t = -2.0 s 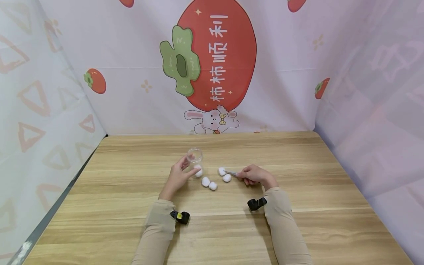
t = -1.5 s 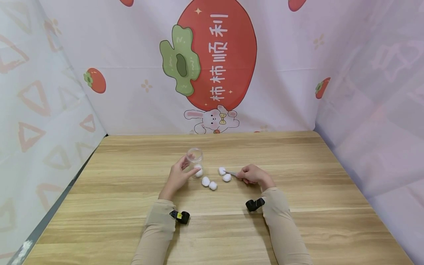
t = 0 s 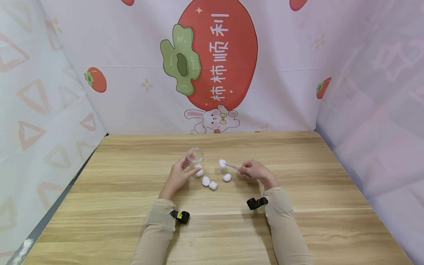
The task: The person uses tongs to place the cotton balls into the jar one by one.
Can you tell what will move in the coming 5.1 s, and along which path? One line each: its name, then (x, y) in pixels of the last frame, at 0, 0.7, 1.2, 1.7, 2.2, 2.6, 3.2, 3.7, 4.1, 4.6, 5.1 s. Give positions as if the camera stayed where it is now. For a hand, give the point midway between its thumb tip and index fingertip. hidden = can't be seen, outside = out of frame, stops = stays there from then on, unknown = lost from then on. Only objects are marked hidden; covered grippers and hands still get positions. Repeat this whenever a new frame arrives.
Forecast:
metal tweezers: (233, 167) (232, 161) (231, 159) (226, 156) (223, 154) (218, 154) (213, 153) (210, 154) stops
white cotton ball: (223, 163) (220, 156) (220, 153) (214, 151) (212, 150) (206, 150) (201, 149) (198, 150) (197, 151) (196, 167) (196, 167)
right hand: (241, 173) (240, 169) (240, 167) (235, 164) (233, 162) (227, 161) (222, 160) (217, 161) stops

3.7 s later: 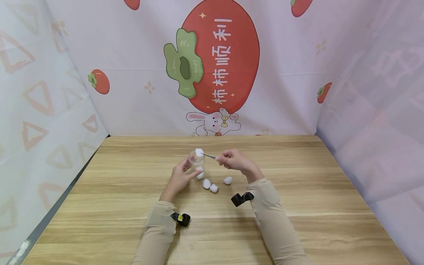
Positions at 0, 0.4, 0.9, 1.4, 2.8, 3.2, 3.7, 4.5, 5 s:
metal tweezers: (211, 157) (211, 157) (210, 157) (209, 157) (227, 167) (232, 169) (237, 171) (242, 177) (241, 181)
white cotton ball: (199, 152) (199, 153) (197, 169) stops
right hand: (219, 163) (218, 164) (218, 164) (218, 165) (236, 174) (240, 177) (245, 178) (252, 184) (249, 187)

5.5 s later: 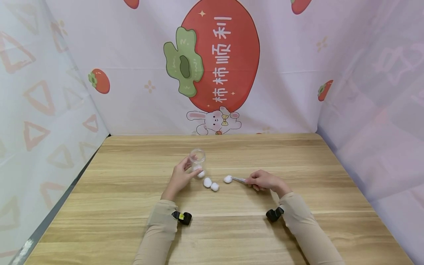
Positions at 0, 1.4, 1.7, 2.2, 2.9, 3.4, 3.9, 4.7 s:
metal tweezers: (240, 180) (236, 181) (235, 182) (235, 182) (236, 181) (236, 177) (236, 175) (234, 167)
white cotton ball: (228, 179) (224, 180) (224, 180) (225, 179) (225, 178) (225, 174) (225, 172) (223, 164)
right hand: (248, 186) (245, 188) (244, 187) (244, 186) (246, 186) (245, 183) (245, 180) (243, 173)

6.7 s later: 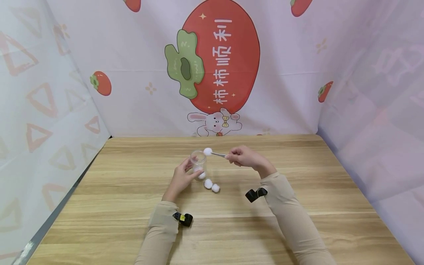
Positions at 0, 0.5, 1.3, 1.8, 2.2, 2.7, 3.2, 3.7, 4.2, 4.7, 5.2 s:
metal tweezers: (221, 155) (218, 155) (214, 156) (212, 157) (213, 156) (214, 157) (217, 161) (220, 166) (222, 170) (224, 172) (226, 174)
white cotton ball: (208, 152) (206, 151) (201, 153) (199, 157) (201, 168) (201, 168) (201, 168) (201, 168) (201, 168) (201, 168) hidden
right hand: (230, 161) (227, 161) (222, 162) (221, 163) (221, 163) (223, 164) (227, 168) (229, 172) (230, 177) (233, 179) (234, 181)

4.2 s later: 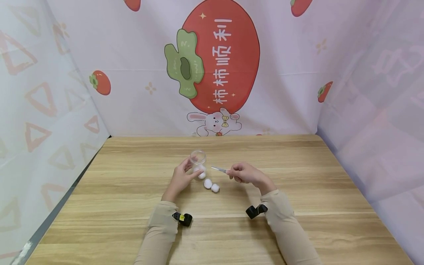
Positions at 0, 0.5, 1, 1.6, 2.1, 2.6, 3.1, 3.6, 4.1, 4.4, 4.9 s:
metal tweezers: (222, 170) (223, 173) (225, 174) (228, 179) (228, 185) (227, 188) (224, 190) (225, 187) (230, 185) (228, 184) (226, 185)
right hand: (230, 177) (232, 179) (233, 181) (237, 186) (238, 190) (237, 193) (234, 194) (236, 192) (240, 190) (238, 190) (235, 190)

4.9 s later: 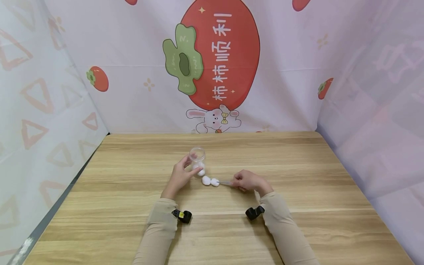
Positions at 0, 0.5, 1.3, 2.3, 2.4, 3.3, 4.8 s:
metal tweezers: (225, 183) (227, 182) (229, 177) (229, 170) (229, 169) (224, 160) (215, 152)
white cotton ball: (215, 182) (216, 182) (218, 176) (217, 168) (217, 167) (212, 156) (202, 149)
right hand: (235, 187) (237, 187) (239, 182) (238, 176) (239, 175) (234, 166) (223, 159)

